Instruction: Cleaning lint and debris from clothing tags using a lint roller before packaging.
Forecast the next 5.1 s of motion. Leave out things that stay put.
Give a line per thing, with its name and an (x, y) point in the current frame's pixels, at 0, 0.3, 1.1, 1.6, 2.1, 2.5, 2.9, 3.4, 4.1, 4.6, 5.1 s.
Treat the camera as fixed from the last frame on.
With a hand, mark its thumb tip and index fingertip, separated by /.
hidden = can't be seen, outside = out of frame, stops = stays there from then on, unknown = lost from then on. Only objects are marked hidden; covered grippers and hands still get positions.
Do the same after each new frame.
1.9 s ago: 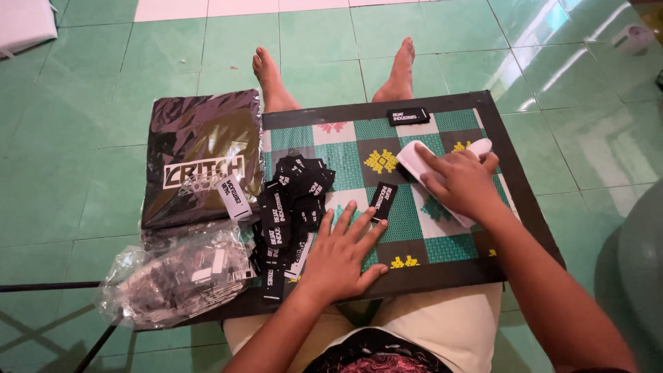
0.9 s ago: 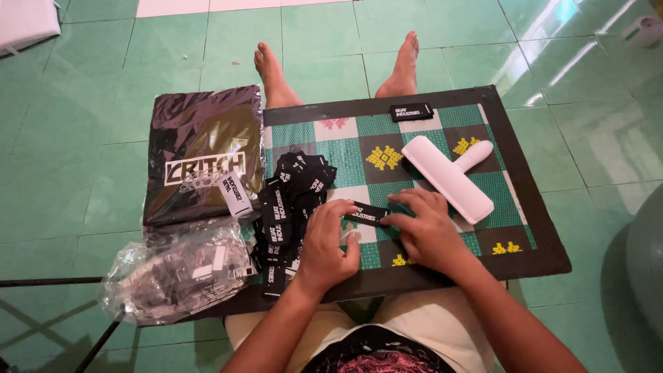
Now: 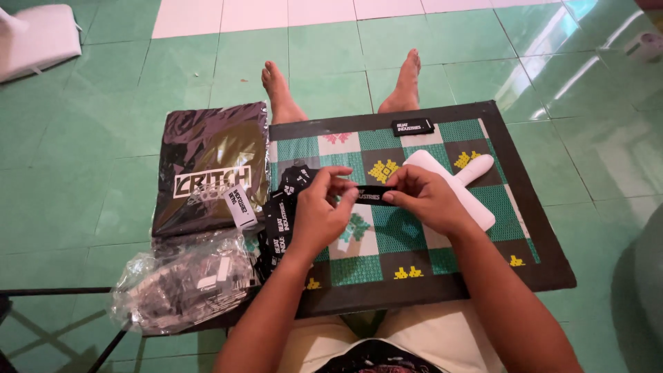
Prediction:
left hand: (355, 193)/(349, 174) (350, 185)/(347, 172) (340, 193)/(357, 189) (371, 196)/(374, 191) (362, 190)/(368, 187) (367, 192)/(371, 191) (368, 206)/(369, 186) (364, 198)/(363, 182) (371, 202)/(373, 195) stops
right hand: (384, 196)/(386, 183) (390, 202)/(393, 178) (395, 203)/(393, 191) (393, 205)/(394, 189) (384, 211)/(389, 179) (384, 201)/(388, 204) (386, 200)/(390, 209) (383, 206)/(394, 186) (383, 193)/(383, 185) (385, 193)/(387, 186) (394, 189)/(394, 179)

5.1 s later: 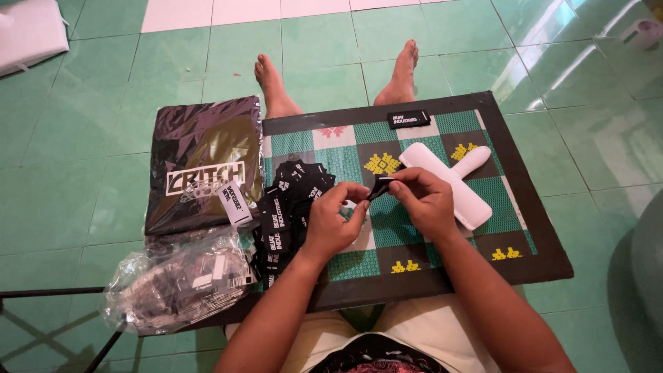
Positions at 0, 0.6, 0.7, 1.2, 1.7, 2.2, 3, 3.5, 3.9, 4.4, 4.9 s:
black clothing tag with white lettering: (379, 188) (384, 187) (380, 191) (376, 207) (376, 205) (371, 205) (371, 205) (366, 194) (365, 196) (361, 210) (367, 206)
left hand: (368, 202)/(370, 194) (364, 201)/(363, 187) (360, 197)/(358, 184) (364, 200)/(346, 197) (365, 200)/(346, 197) (363, 201)/(347, 200) (363, 201)/(348, 201) (344, 189)/(333, 187) (349, 189)/(337, 183) (355, 194)/(346, 181) (350, 190)/(343, 179)
right hand: (391, 185)/(392, 175) (389, 191)/(392, 181) (384, 196)/(391, 180) (374, 203)/(375, 193) (373, 203)/(372, 188) (374, 200)/(376, 194) (372, 203)/(374, 189) (377, 208)/(377, 179) (380, 207)/(380, 176) (384, 209)/(379, 181) (387, 206)/(384, 177)

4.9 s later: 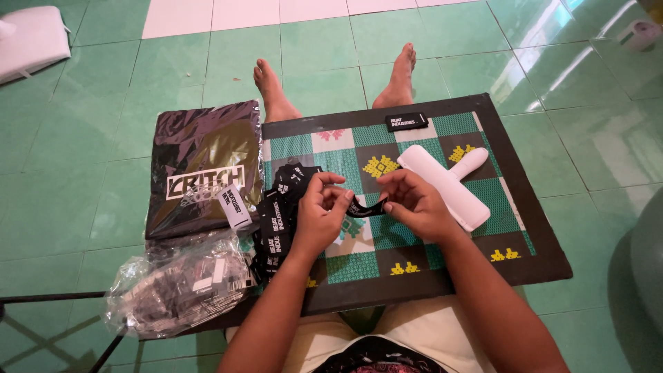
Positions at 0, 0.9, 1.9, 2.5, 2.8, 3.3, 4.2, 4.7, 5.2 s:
black clothing tag with white lettering: (365, 208) (438, 84) (421, 97) (419, 102) (419, 102) (418, 103) (439, 76) (418, 114) (418, 114)
left hand: (347, 193)/(341, 182) (403, 91)/(395, 90) (393, 128)/(393, 104) (395, 129)/(392, 107) (395, 130)/(391, 112) (393, 129)/(390, 113) (416, 102)/(402, 69) (386, 187)/(387, 169) (393, 253)/(375, 254)
right hand: (385, 208)/(382, 179) (452, 90)/(466, 75) (430, 119)/(434, 103) (430, 126)/(432, 107) (429, 124)/(430, 110) (427, 125)/(428, 115) (449, 109)/(451, 95) (406, 169)/(405, 153) (374, 191)/(350, 180)

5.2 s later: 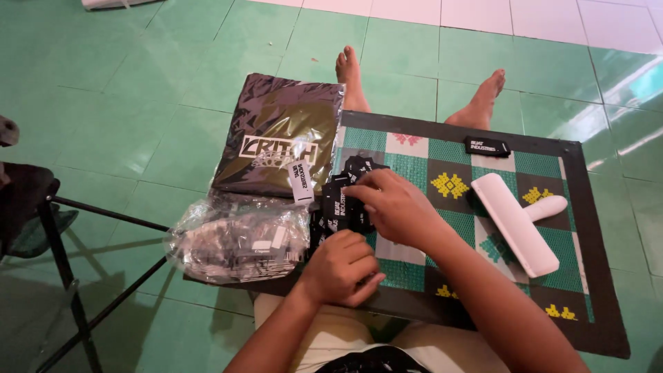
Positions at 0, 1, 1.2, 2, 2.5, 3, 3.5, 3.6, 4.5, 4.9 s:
white lint roller: (517, 222) (517, 222) (517, 222) (452, 200) (451, 196) (425, 219) (424, 221) (425, 219) (428, 220) (430, 216)
black clothing tag with white lettering: hidden (401, 235) (390, 239) (385, 235) (390, 222) (386, 228) stops
left hand: (386, 272)/(368, 271) (355, 259)/(349, 236) (358, 261)/(355, 243) (375, 278)/(375, 251) (389, 284)/(385, 237) (390, 284)/(385, 239) (390, 285)/(385, 238) stops
right hand: (372, 205)/(348, 192) (405, 242)/(400, 236) (398, 259)/(394, 244) (452, 228)/(457, 219) (431, 200)/(439, 157) (406, 234)/(401, 193) (402, 229)/(397, 197) (400, 229)/(395, 196) (399, 222)/(388, 202) (401, 225)/(390, 203)

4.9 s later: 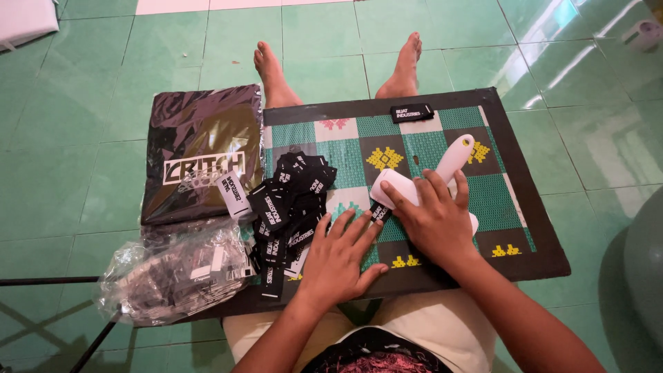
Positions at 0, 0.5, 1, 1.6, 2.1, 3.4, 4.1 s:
white lint roller: (425, 197) (432, 187) (440, 175) (422, 199) (424, 196) (438, 175) (422, 200)
right hand: (395, 208)/(385, 186) (401, 197)/(393, 174) (414, 180)/(406, 157) (395, 203)/(381, 187) (394, 200)/(382, 185) (409, 180)/(400, 160) (394, 209)/(383, 191)

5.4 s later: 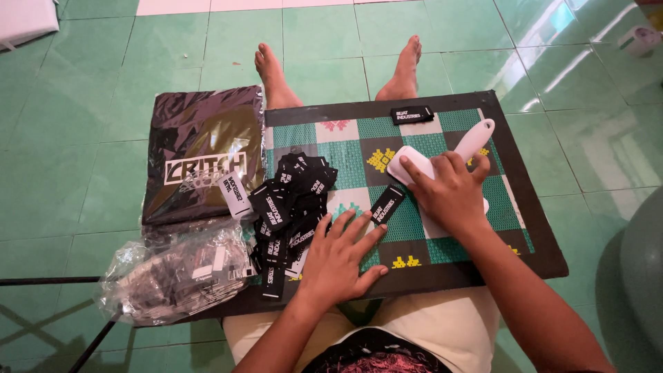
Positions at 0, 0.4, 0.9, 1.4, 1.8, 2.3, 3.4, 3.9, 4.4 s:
white lint roller: (439, 177) (425, 197) (427, 197) (432, 190) (436, 186) (437, 185) (452, 172) (430, 191) (411, 202)
right hand: (410, 183)/(403, 163) (400, 205)/(389, 183) (398, 205)/(388, 187) (404, 195)/(394, 177) (408, 190)/(399, 171) (410, 193)/(405, 169) (427, 174)/(423, 149) (409, 185)/(399, 160) (393, 209)/(381, 183)

